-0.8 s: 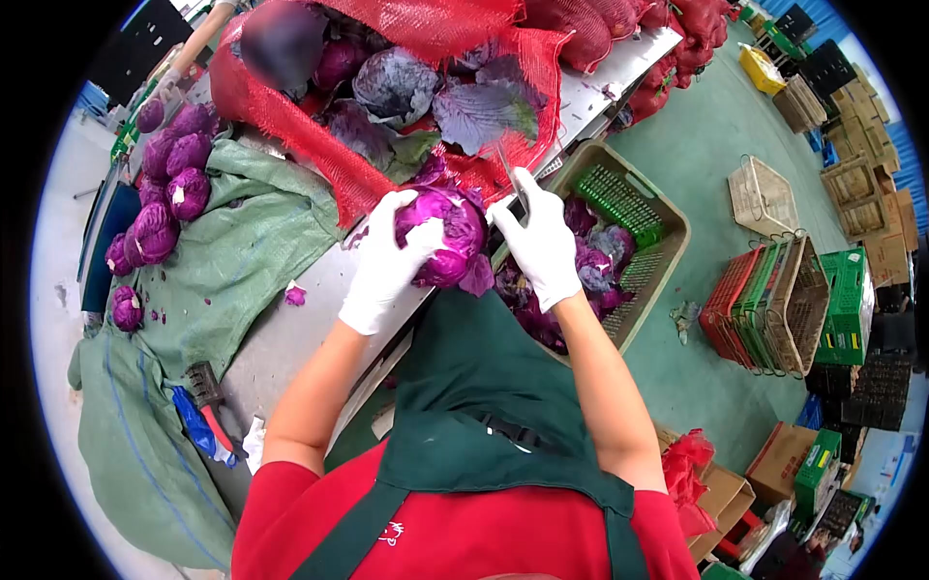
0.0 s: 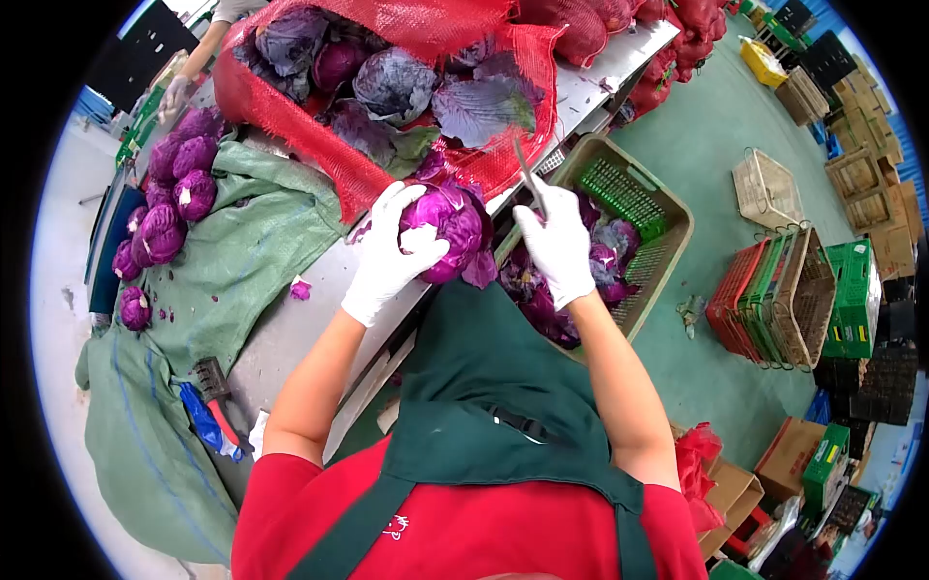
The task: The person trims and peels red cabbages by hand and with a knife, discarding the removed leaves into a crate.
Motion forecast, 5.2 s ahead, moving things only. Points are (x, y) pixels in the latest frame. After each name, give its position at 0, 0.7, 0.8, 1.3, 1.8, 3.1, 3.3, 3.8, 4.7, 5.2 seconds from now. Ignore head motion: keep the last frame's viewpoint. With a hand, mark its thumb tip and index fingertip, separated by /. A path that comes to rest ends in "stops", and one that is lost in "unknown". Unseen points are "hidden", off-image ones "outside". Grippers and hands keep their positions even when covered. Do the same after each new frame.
red cabbage head: (443, 232) (431, 238) (431, 236) (435, 239) (425, 248) (411, 227) (413, 227) (409, 239) (416, 241) (415, 245)
small knife: (528, 177) (474, 214) (469, 223) (481, 204) hidden (413, 205) (439, 199) (499, 186) (433, 220) hidden
dark purple cabbage leaf: hidden (465, 200) (469, 203) (469, 204) (476, 231) hidden hidden hidden hidden hidden
left hand: (442, 249)/(416, 190) (426, 255)/(398, 194) (430, 246)/(398, 192) (435, 250)/(416, 195) (421, 260)/(398, 208) (419, 245)/(387, 185) (427, 249)/(388, 189) (420, 262)/(368, 204) (430, 271)/(383, 209) (432, 282)/(375, 220)
right hand: (518, 213)/(529, 184) (484, 235)/(494, 213) (459, 250)/(476, 222) (469, 239)/(471, 223) (501, 247)/(497, 224) (434, 221)/(433, 181) (443, 189)/(442, 174) (526, 197)/(545, 165) (449, 233)/(449, 202) (518, 198)/(518, 184)

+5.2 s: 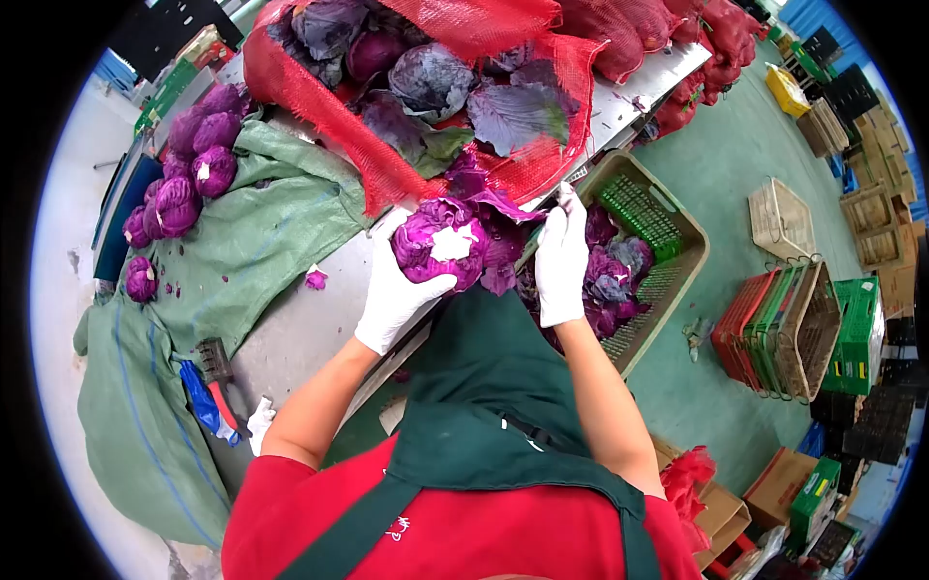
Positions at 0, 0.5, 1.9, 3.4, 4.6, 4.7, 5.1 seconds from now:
small knife: hidden hidden (477, 233) (468, 198) (475, 214) stops
left hand: (456, 285)/(402, 216) (447, 292)/(402, 213) (448, 262)/(405, 201) (437, 239)/(401, 201) (446, 230)/(433, 198) (437, 226)/(431, 200) (370, 160)/(331, 154)
right hand: (549, 210)/(549, 195) (533, 188)/(537, 193) (493, 270)/(500, 268) (477, 237)/(479, 209) (452, 260)/(485, 204) (451, 258)/(481, 204) (448, 268)/(471, 207)

